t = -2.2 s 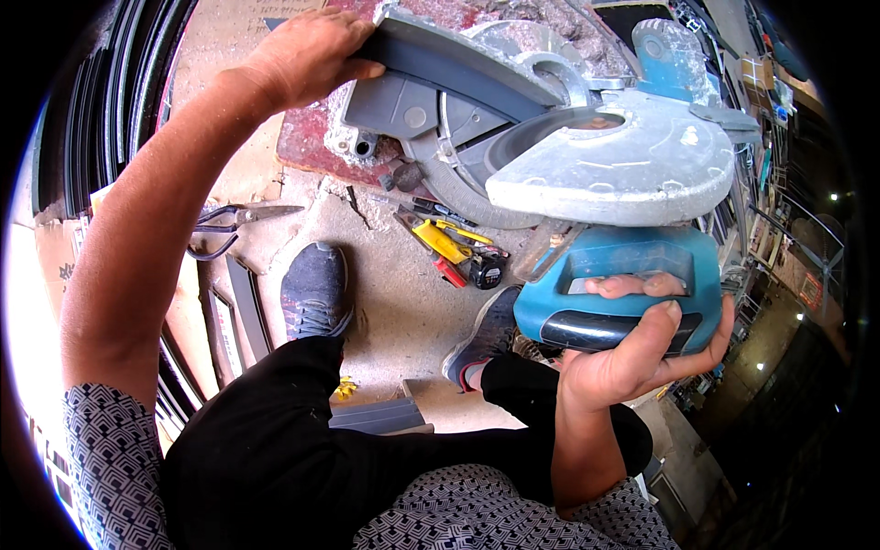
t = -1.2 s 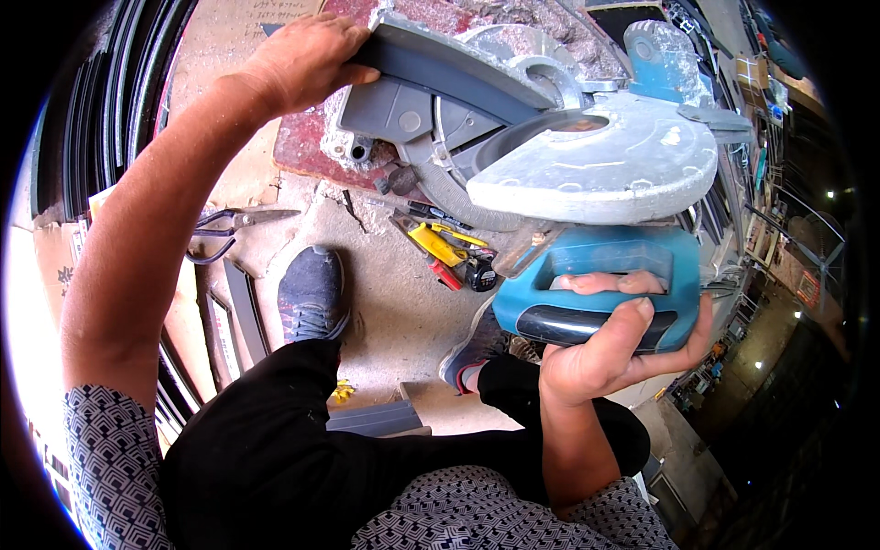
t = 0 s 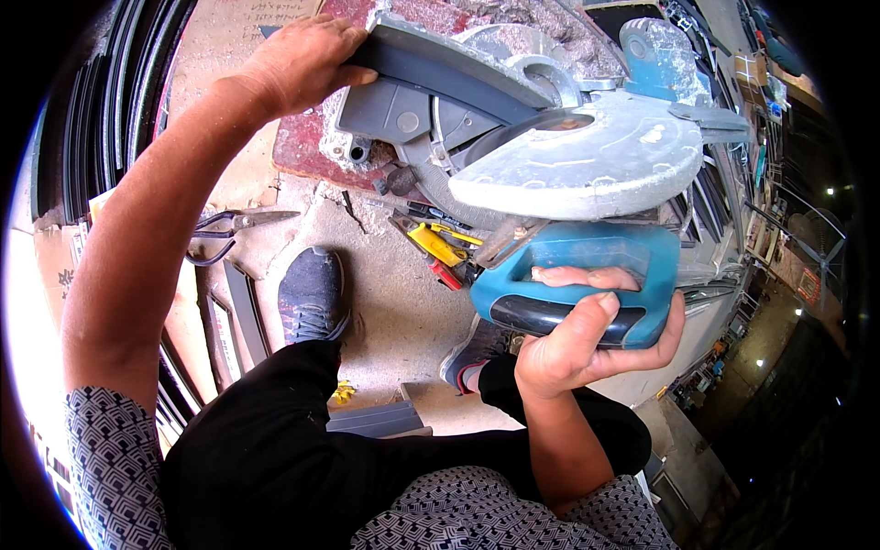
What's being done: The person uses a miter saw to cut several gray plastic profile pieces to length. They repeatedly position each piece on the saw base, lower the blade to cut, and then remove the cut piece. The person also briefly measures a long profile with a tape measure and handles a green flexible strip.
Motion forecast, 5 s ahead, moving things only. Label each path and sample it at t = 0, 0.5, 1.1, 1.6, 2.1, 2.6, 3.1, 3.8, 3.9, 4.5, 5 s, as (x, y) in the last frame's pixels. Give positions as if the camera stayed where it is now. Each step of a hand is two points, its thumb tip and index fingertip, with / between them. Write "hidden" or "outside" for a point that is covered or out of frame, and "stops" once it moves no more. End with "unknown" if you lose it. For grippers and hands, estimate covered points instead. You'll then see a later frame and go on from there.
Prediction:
miter saw with teal handle: (586, 172) (577, 169) (691, 165) (709, 144) (711, 138) stops
gray mitered profile with printed film: hidden hidden (423, 66) (386, 101) (374, 137) (379, 132) (379, 133) (394, 141) (393, 141) (400, 168) (404, 171)
right hand: (606, 288)/(675, 282) (587, 284)/(660, 285) (786, 268)/(785, 237) (805, 215)/(794, 195) (804, 194)/(791, 182) stops

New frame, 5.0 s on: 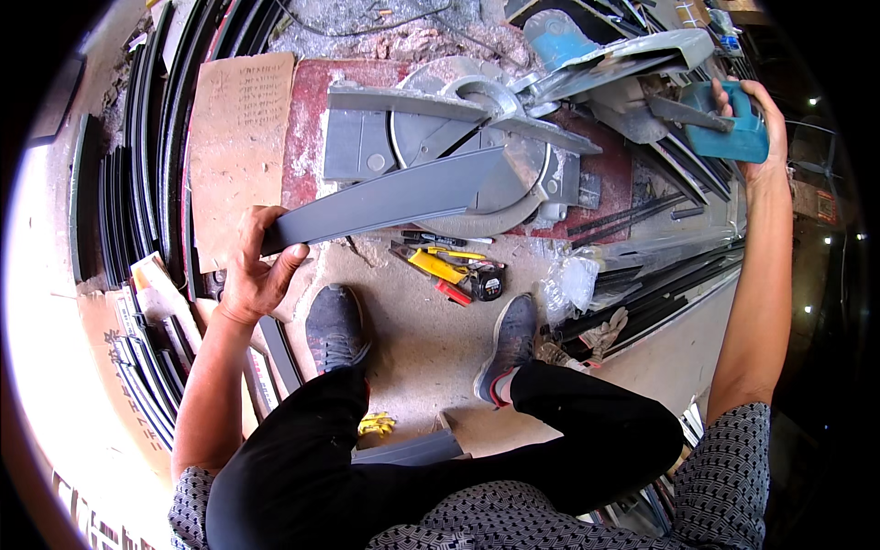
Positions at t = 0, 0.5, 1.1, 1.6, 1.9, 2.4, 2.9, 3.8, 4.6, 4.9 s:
gray mitered profile with printed film: (378, 199) (349, 150) (245, 172) (310, 137) (319, 135) (316, 138) (324, 135) (340, 153) (331, 147) (343, 130)
left hand: (307, 247)/(287, 213) (303, 236)/(286, 208) (256, 167)/(287, 183) (328, 137)/(339, 151) (350, 156)/(356, 175) (301, 158)/(294, 109) (286, 165)/(289, 135) (288, 184)/(287, 139) (307, 166)/(306, 131) (326, 142)/(321, 113)

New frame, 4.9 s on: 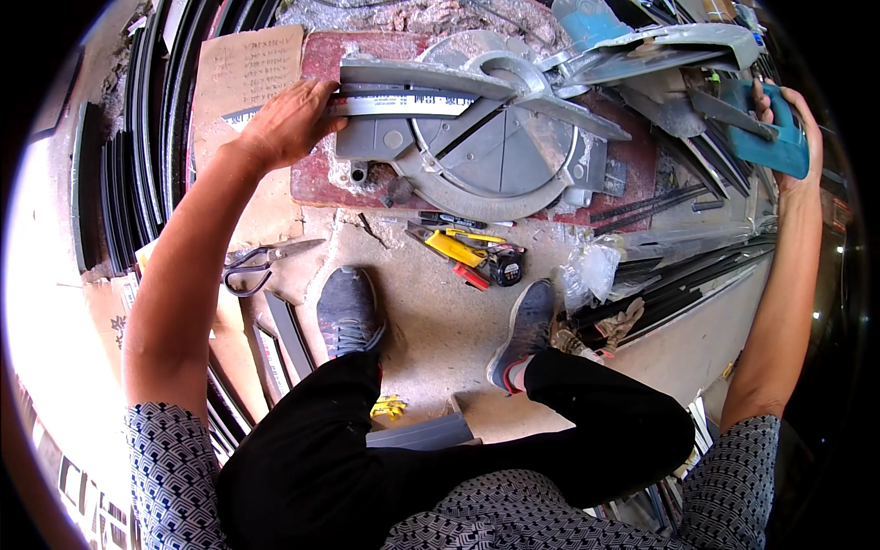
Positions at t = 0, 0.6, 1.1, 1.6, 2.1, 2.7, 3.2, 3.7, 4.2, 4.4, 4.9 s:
miter saw with teal handle: (674, 71) (675, 72) (676, 73) (676, 74) (676, 84) (620, 107) (585, 115) (571, 119) stops
gray mitered profile with printed film: (357, 104) (367, 96) (375, 97) stops
left hand: (340, 117)/(334, 87) (353, 108)/(329, 79) (370, 110)/(328, 86) (376, 111)/(330, 89) stops
right hand: (781, 89)/(764, 81) (782, 90)/(764, 82) (783, 92)/(765, 83) (783, 94)/(765, 86) (787, 114)/(771, 99) (726, 184)/(748, 156) (678, 210)/(720, 177) (652, 216)/(709, 184) stops

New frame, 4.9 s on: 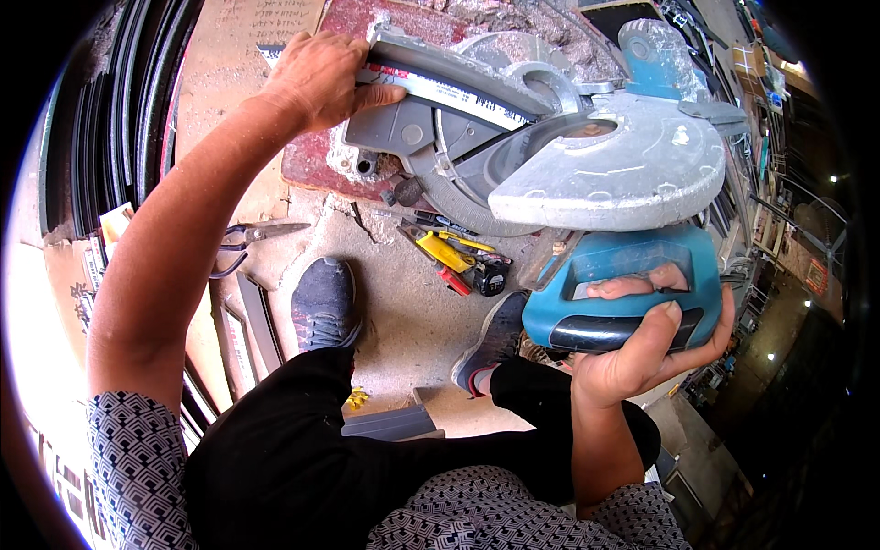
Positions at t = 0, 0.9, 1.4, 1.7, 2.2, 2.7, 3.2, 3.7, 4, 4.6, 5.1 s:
miter saw with teal handle: (615, 177) (609, 177) (606, 177) (603, 177) (599, 177) (596, 177) (599, 178) (615, 178) (616, 177) (622, 177) (607, 177)
right hand: (671, 301)/(721, 279) (659, 301)/(716, 280) (652, 301)/(711, 282) (648, 302)/(708, 280) (637, 301)/(700, 280) (631, 301)/(697, 281) (646, 301)/(708, 278) (674, 303)/(724, 277) (671, 303)/(724, 275) (682, 302)/(731, 275) (661, 299)/(717, 274)

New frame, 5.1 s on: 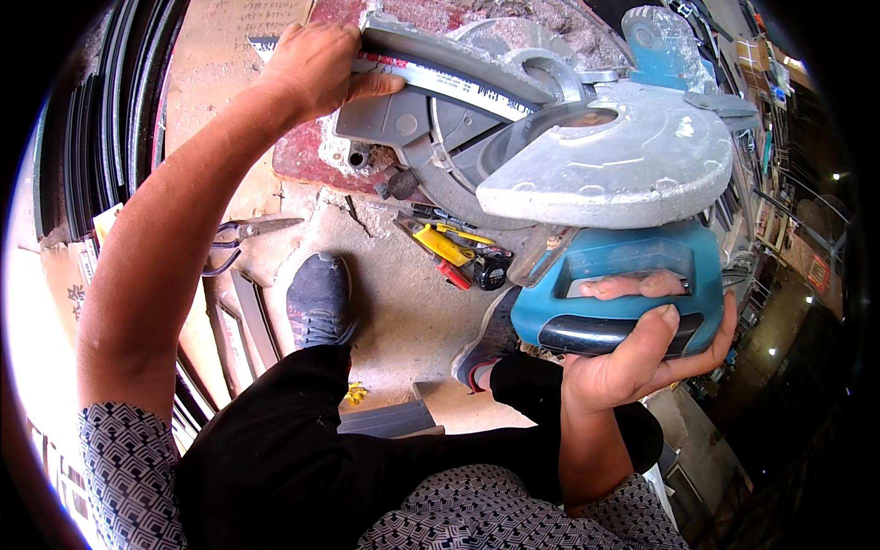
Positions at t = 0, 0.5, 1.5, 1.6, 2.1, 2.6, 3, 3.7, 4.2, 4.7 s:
miter saw with teal handle: (613, 170) (609, 169) (607, 170) (605, 169) (599, 169) (591, 169) (585, 168) (715, 147) (707, 115) (700, 98)
gray mitered profile with printed film: (397, 71) (396, 71) (396, 72) (395, 72) (395, 71) (397, 71) (397, 71) (399, 71) (393, 93) (363, 162)
left hand: (399, 93)/(341, 58) (400, 94)/(341, 60) (399, 89)/(343, 63) (399, 90)/(343, 62) (400, 91)/(340, 61) (400, 93)/(340, 60) (399, 89)/(341, 57) (399, 85)/(352, 51) (370, 114)/(311, 96) (296, 221)/(269, 192)
right hand: (670, 304)/(727, 278) (663, 304)/(725, 279) (654, 302)/(718, 284) (651, 302)/(715, 281) (636, 301)/(705, 282) (605, 296)/(686, 290) (590, 293)/(671, 289) (813, 233)/(804, 207) (813, 182)/(795, 166) (818, 180)/(802, 167)

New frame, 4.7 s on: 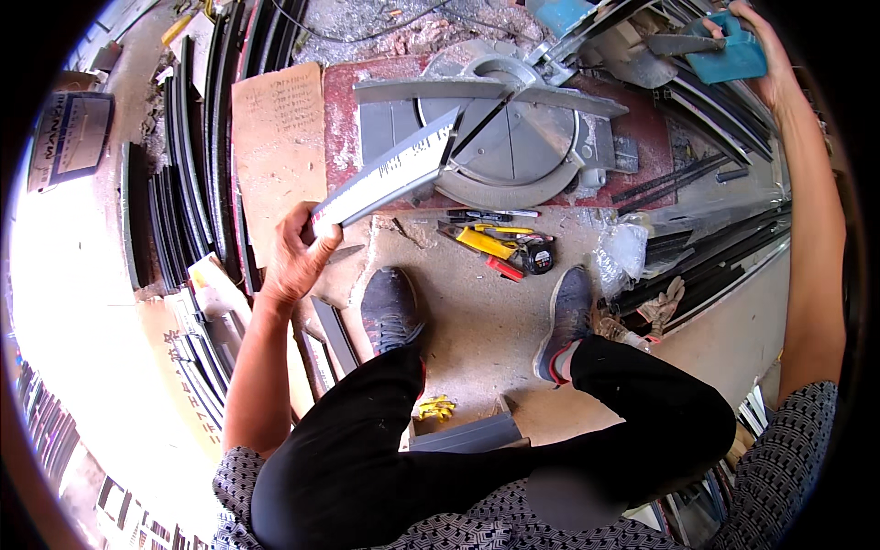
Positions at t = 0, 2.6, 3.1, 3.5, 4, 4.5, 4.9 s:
miter saw with teal handle: (622, 21) hidden hidden hidden (589, 41) stops
gray mitered profile with printed film: (382, 176) (290, 392) (308, 407) stops
second gray mitered profile with printed film: (337, 337) (337, 337) (339, 347) (329, 352) (319, 344) (282, 322) (249, 309)
left hand: (345, 226)/(326, 219) (359, 386)/(349, 397) (359, 380)/(345, 387) (347, 383)/(336, 389) (351, 371)/(345, 373) (264, 327)/(299, 311) (215, 313)/(252, 279)

